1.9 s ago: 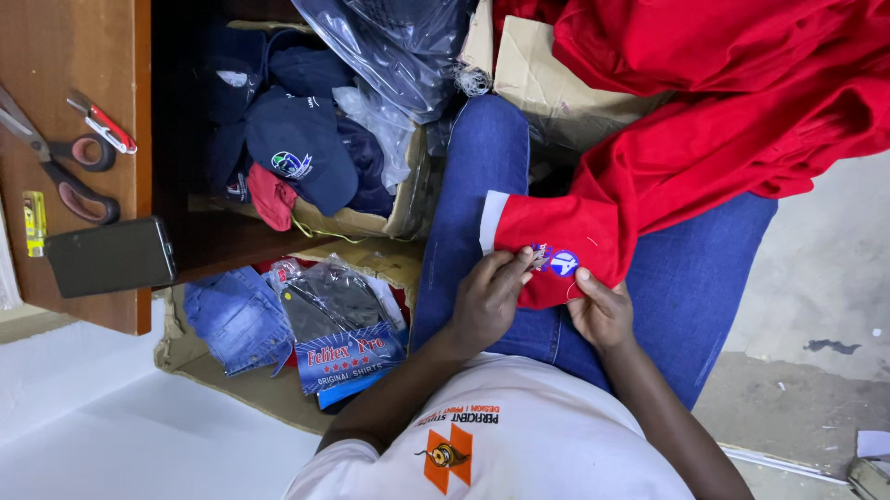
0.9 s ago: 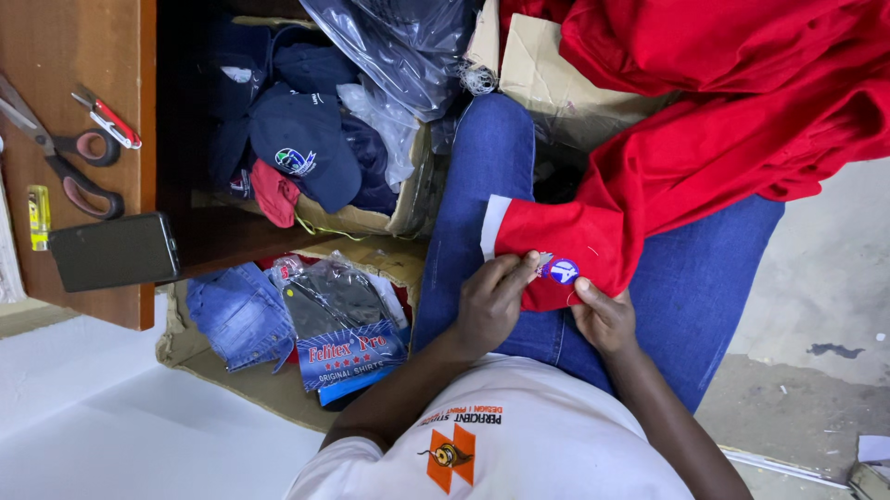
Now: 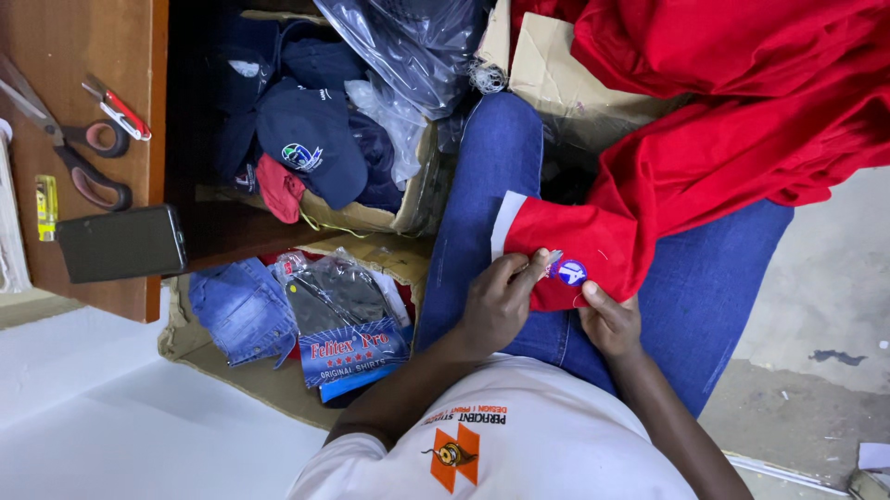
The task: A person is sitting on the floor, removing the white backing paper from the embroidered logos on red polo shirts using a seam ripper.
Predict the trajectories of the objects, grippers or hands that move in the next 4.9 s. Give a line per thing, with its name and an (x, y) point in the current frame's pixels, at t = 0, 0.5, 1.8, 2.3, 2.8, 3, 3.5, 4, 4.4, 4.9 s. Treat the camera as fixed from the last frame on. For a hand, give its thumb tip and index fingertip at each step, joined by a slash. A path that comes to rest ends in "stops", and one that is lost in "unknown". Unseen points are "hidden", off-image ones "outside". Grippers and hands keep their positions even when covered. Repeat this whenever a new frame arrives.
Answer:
small metal thread snips: (551, 260) (553, 259) (519, 261) (499, 252) (554, 257) stops
left hand: (541, 273)/(549, 255) (543, 273)/(549, 253) (547, 279)/(537, 238) (509, 246)/(516, 213) (555, 278)/(552, 248) (550, 277)/(551, 250) (546, 277)/(547, 246) (550, 278)/(552, 249) (552, 280)/(553, 250) (547, 276)/(548, 244)
right hand: (588, 283)/(600, 241) (594, 275)/(609, 236) (568, 296)/(586, 249) (600, 278)/(598, 248) (601, 279)/(592, 248) (606, 281)/(596, 250) (602, 289)/(596, 250) (607, 284)/(598, 251) (605, 287)/(599, 250) (599, 287)/(591, 251)

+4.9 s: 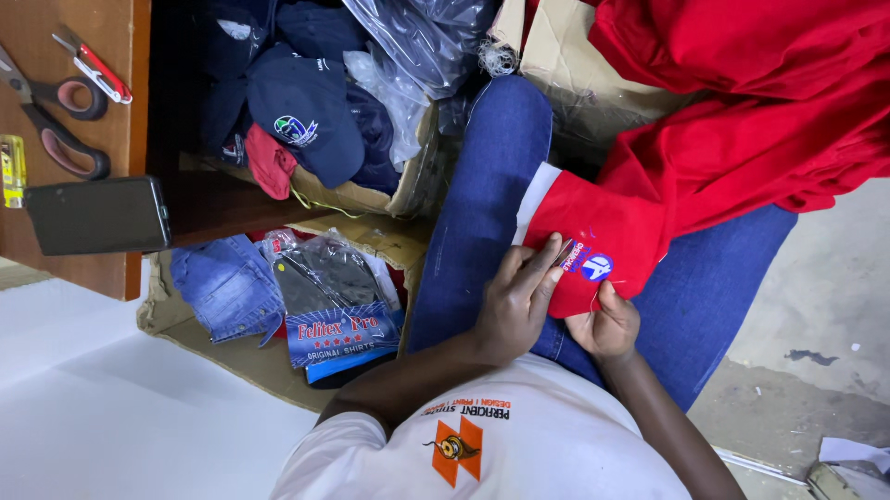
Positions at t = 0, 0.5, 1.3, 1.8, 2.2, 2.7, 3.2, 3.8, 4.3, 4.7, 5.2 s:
red polo shirt with white cuffs: (718, 165) (720, 168) (717, 169) (709, 169) (711, 169) (710, 169) (708, 171) (714, 167) (769, 189) (750, 214) (678, 227)
small metal thread snips: (563, 253) (553, 251) (563, 260) (560, 258) (563, 261) (554, 256) (557, 257) (539, 289) hidden hidden hidden
left hand: (555, 273)/(558, 239) (547, 269)/(550, 234) (554, 278)/(559, 247) (552, 278)/(557, 242) (562, 269)/(565, 239) (553, 265)/(556, 237) (556, 266)/(560, 239) (573, 316)/(553, 315) (565, 239)/(569, 228) (345, 421)/(363, 399) (511, 266)/(527, 236)
right hand: (601, 283)/(595, 247) (586, 294)/(589, 243) (590, 302)/(591, 243) (583, 300)/(583, 245) (583, 301)/(582, 251) (582, 297)/(579, 247) (578, 301)/(583, 250) (575, 309)/(574, 279) (588, 284)/(581, 248) (810, 173)/(798, 142) (464, 333)/(474, 321)

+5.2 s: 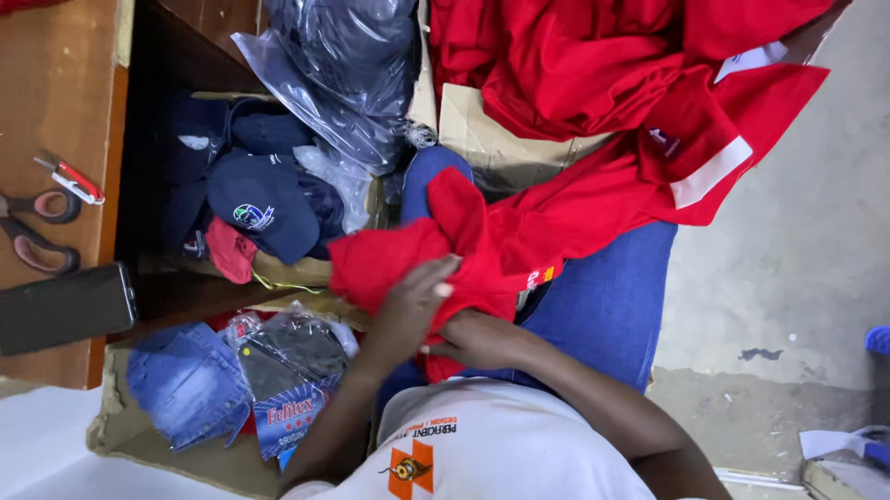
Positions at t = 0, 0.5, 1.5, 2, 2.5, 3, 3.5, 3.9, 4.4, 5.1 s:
red polo shirt with white cuffs: (556, 222) (509, 250) (510, 261) (528, 234) stops
red polo shirt with white cuffs: (591, 67) (591, 67) (618, 64) (624, 109) (575, 104) (547, 117) (506, 141) (464, 160) (460, 169) (461, 177)
small metal thread snips: hidden hidden (439, 268) (467, 243) (207, 267) (174, 311) (349, 226) (400, 331) hidden hidden
left hand: (449, 286)/(458, 259) (351, 346)/(355, 346) (463, 274)/(471, 268) (488, 263)/(485, 226) (243, 281)/(255, 281) (276, 292)/(288, 262) (364, 210)/(352, 202) (430, 338)/(413, 306) (496, 363)/(492, 333) (487, 375)/(493, 345)
right hand: (421, 356)/(430, 347) (554, 249)/(573, 216) (539, 206)/(570, 227) (509, 418)/(524, 386) (504, 313)/(504, 302) (551, 201)/(536, 155) (492, 314)/(481, 329) (485, 290)/(489, 316) (495, 302)/(492, 288) (455, 306)/(466, 284)

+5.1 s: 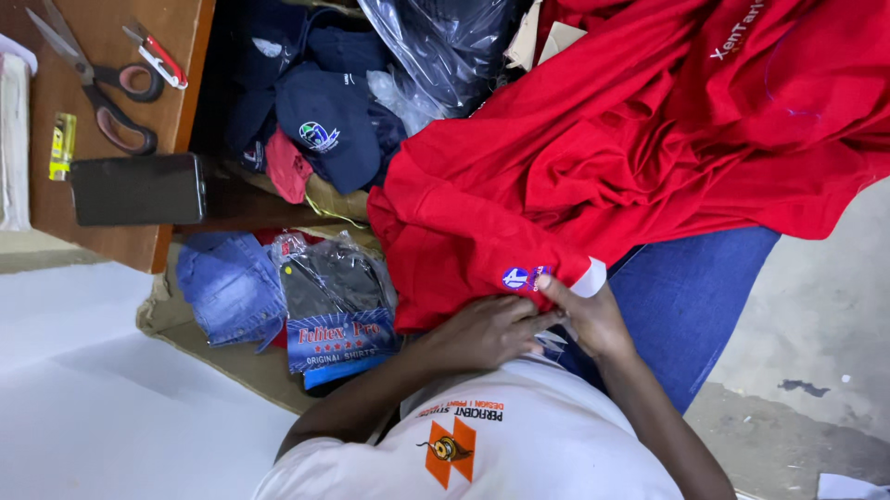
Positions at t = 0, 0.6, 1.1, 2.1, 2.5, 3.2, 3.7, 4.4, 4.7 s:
left hand: (544, 350)/(555, 321) (527, 310)/(529, 288) (526, 307)/(529, 287) (523, 307)/(528, 288) (514, 300)/(517, 273) (524, 298)/(525, 279) (525, 308)/(529, 285) stops
right hand: (525, 273)/(538, 252) (551, 271)/(560, 255) (552, 271)/(561, 259) (553, 267)/(561, 254) (558, 269)/(568, 254) (559, 272)/(568, 258) (562, 264)/(569, 251) stops

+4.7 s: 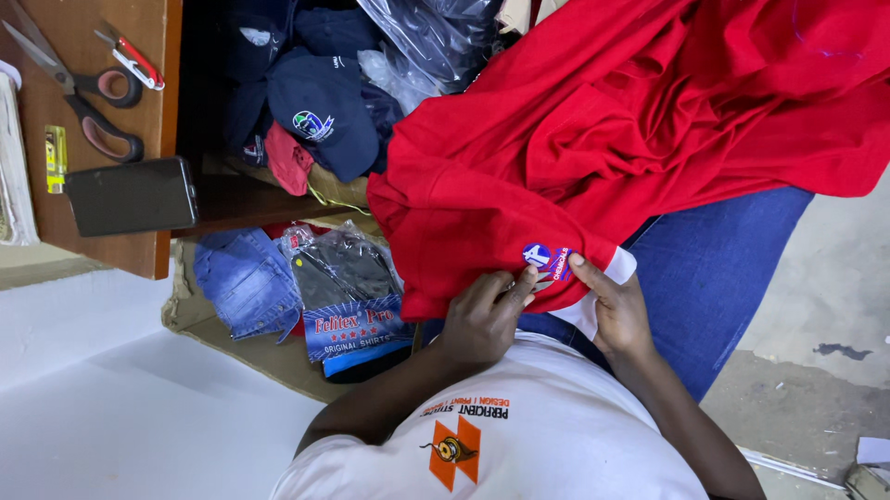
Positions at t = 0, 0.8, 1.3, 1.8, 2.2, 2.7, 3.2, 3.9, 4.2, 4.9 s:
red polo shirt with white cuffs: (629, 104) (625, 105) (627, 103) (627, 104) (629, 103) (628, 102) (632, 102) (611, 105) (603, 106) (597, 105)
right hand: (564, 246)/(573, 236) (564, 245)/(572, 233) (571, 250)/(578, 237) (571, 251)/(578, 239) (569, 253)/(576, 240) (564, 255)/(572, 240) (556, 272)/(562, 248) (542, 281)/(551, 247) stops

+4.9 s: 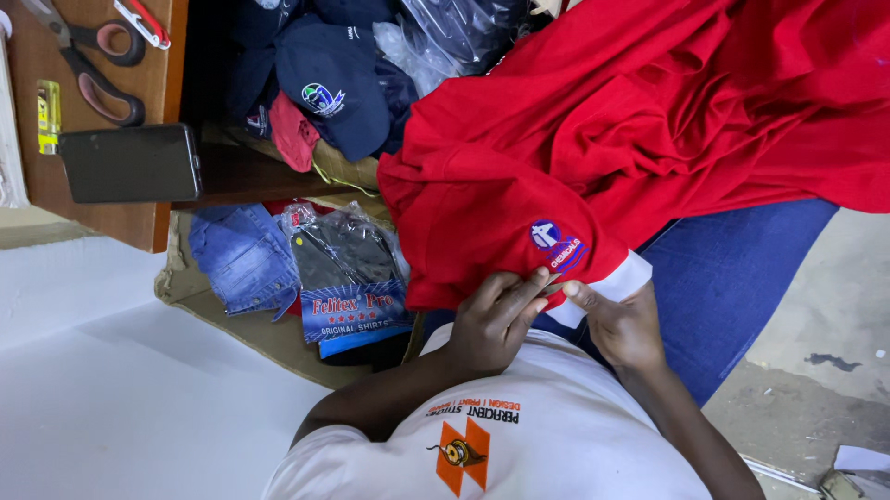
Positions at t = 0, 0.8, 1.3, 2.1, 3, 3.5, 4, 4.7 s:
red polo shirt with white cuffs: (642, 97) (645, 99) (646, 98) (647, 98) (647, 98) (656, 94) (676, 96) (718, 80)
small metal thread snips: (551, 285) (558, 282) (552, 279) (552, 278) (554, 278) (536, 259) (519, 242) (545, 209)
left hand: (543, 302)/(549, 273) (547, 298)/(556, 272) (541, 299)/(551, 268) (539, 293)/(546, 269) (542, 294)/(545, 271) (563, 337)/(570, 334) (530, 243)/(533, 250) (562, 209)/(573, 207)
right hand: (561, 277)/(573, 249) (568, 274)/(582, 244) (564, 274)/(576, 239) (566, 278)/(580, 239) (563, 279)/(576, 241) (566, 275)/(577, 240) (544, 291)/(556, 245) (790, 35)/(838, 70)

